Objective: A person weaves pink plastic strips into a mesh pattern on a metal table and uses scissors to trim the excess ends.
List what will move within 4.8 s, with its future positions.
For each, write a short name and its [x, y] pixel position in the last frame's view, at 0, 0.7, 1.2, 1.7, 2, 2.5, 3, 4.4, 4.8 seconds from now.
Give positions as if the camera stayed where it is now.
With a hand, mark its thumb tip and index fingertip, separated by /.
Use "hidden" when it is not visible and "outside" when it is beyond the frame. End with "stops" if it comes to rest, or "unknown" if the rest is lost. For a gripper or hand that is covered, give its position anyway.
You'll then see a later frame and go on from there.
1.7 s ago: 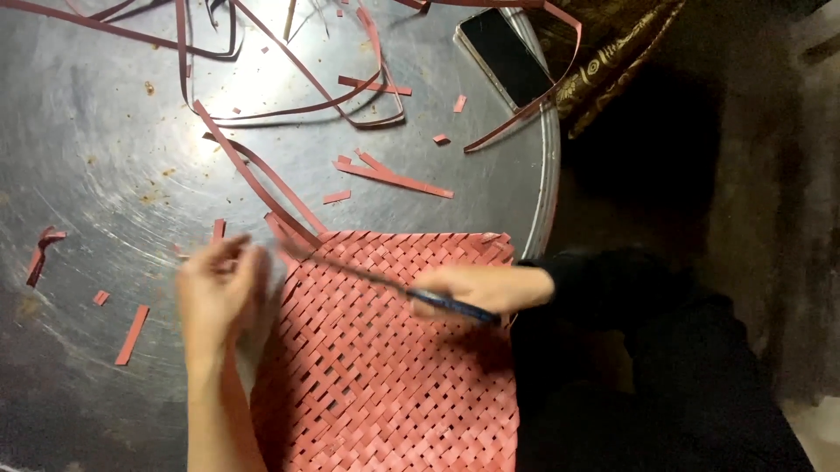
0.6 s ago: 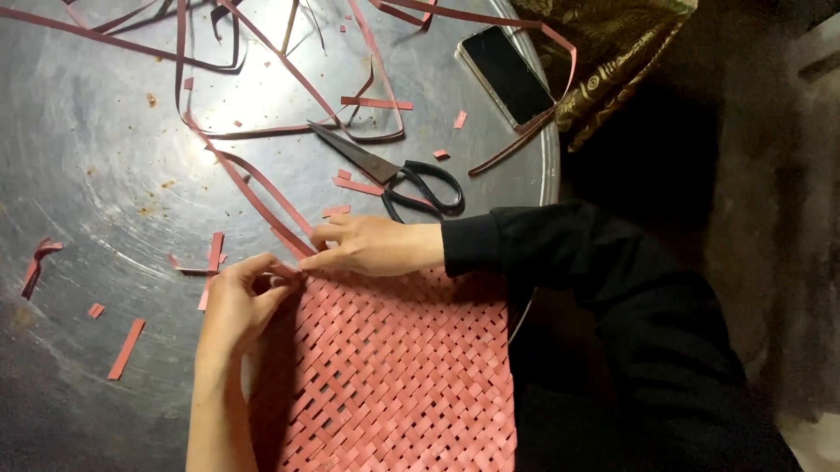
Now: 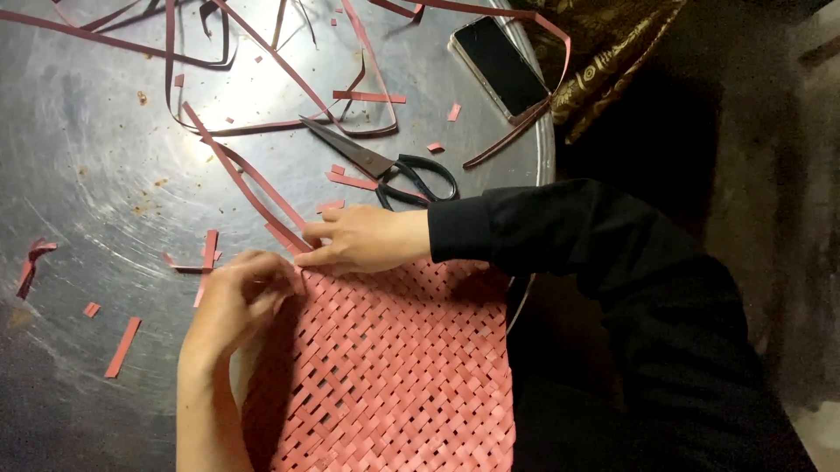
black-handled scissors: [390, 169] [390, 169] [391, 170] [381, 212] [376, 228] [349, 228] [352, 223] [389, 157] [389, 157]
left hand: [292, 289]/[298, 283] [294, 273]/[275, 261] [285, 279]/[284, 280] [276, 287]/[280, 284] [273, 279]/[276, 278] [277, 270]/[281, 276] [273, 268]/[273, 275] [298, 268]/[282, 261] [298, 267]/[291, 268]
right hand: [334, 271]/[294, 261] [346, 190]/[352, 182] [427, 200]/[425, 172] [395, 250]/[411, 189] [395, 264]/[400, 192] [387, 232]/[371, 189] [398, 234]/[367, 184] [358, 210]/[361, 202] [312, 249]/[319, 245]

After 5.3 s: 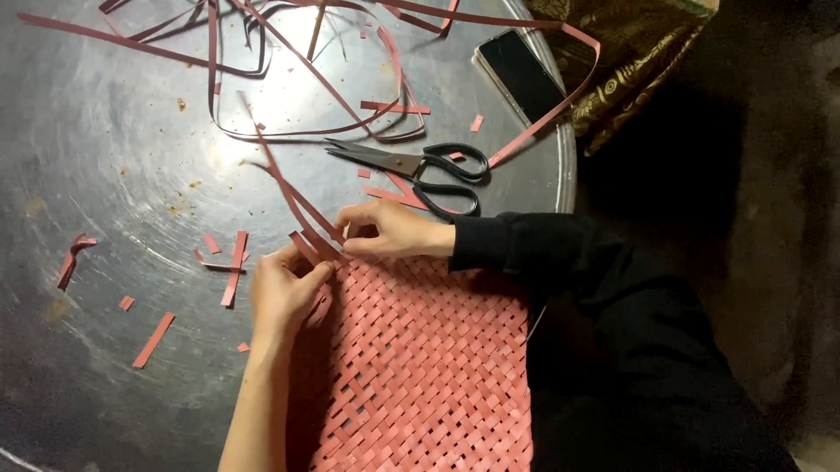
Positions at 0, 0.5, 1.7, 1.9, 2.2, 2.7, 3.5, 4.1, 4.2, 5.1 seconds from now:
left hand: [331, 269]/[330, 259] [332, 266]/[281, 232] [334, 270]/[325, 263] [339, 269]/[339, 253] [331, 267]/[333, 256] [329, 265]/[308, 244] [346, 269]/[336, 254] [339, 267]/[333, 267] [339, 269]/[333, 270] [327, 268]/[322, 263]
right hand: [345, 254]/[335, 246] [341, 249]/[345, 253] [353, 253]/[355, 257] [354, 254]/[352, 258] [352, 258]/[352, 259] [343, 250]/[347, 250] [339, 243]/[328, 241] [342, 260]/[331, 258] stops

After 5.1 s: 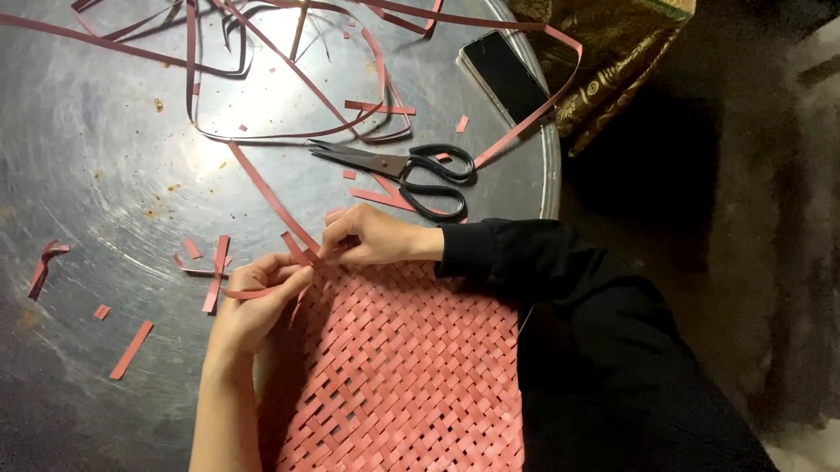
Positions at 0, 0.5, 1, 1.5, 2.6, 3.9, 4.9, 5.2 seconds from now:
left hand: [314, 273]/[309, 267] [311, 275]/[306, 284] [299, 275]/[298, 282] [307, 276]/[301, 291] [320, 273]/[305, 283] [304, 298]/[314, 280] [300, 289]/[303, 275] [293, 296]/[295, 286]
right hand: [328, 263]/[325, 264] [323, 269]/[324, 266] [322, 264]/[328, 263] [322, 260]/[327, 257] [338, 292]/[319, 269] [331, 294]/[303, 261] [307, 281]/[309, 273] [306, 279]/[306, 277]

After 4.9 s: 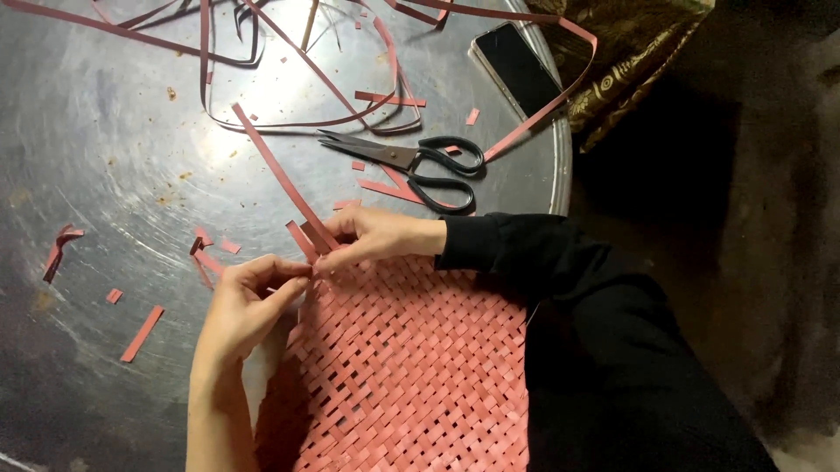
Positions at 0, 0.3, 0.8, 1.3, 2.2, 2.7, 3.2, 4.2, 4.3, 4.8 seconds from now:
black-handled scissors: [412, 160] [412, 160] [412, 160] [412, 160] [412, 160] [412, 160] [412, 160] [413, 156] [413, 157] [435, 161]
left hand: [307, 280]/[311, 267] [301, 287]/[302, 277] [324, 290]/[314, 278] [328, 291]/[326, 281] [325, 291]/[323, 284] [299, 280]/[313, 278] [296, 294]/[297, 293] [284, 308]/[294, 295] [280, 307]/[292, 294] [279, 313]/[281, 316]
right hand: [314, 272]/[317, 264] [314, 270]/[314, 268] [317, 276]/[314, 277] [323, 281]/[321, 276] [326, 274]/[323, 273] [322, 270]/[319, 269] [318, 265]/[338, 256] [466, 179]/[454, 154] [472, 175]/[458, 155] [463, 203]/[473, 184]

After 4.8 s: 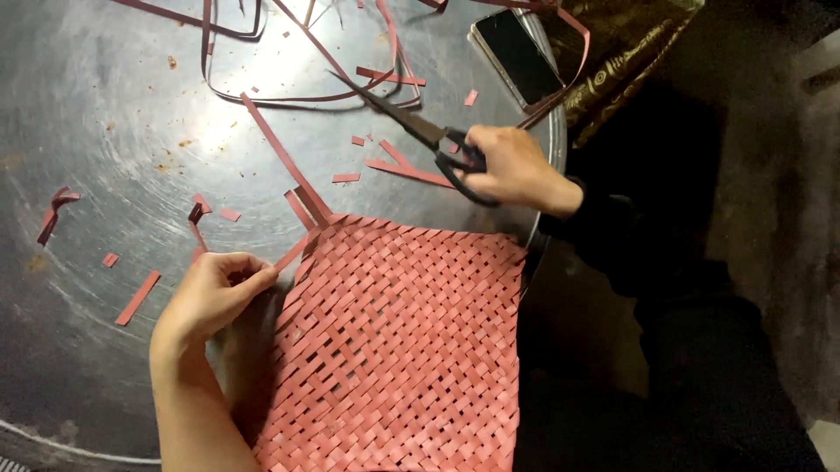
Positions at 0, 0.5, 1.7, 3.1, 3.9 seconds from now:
black-handled scissors: [434, 138] [400, 303] [344, 300] [346, 303] [426, 147]
left hand: [276, 282]/[278, 286] [273, 284]/[272, 290] [273, 276]/[268, 285] [269, 274]/[266, 277] [302, 267]/[282, 236]
right hand: [461, 179]/[471, 161] [422, 312]/[454, 335] [355, 299]/[385, 340] [345, 317]/[405, 344] [437, 180]/[466, 169]

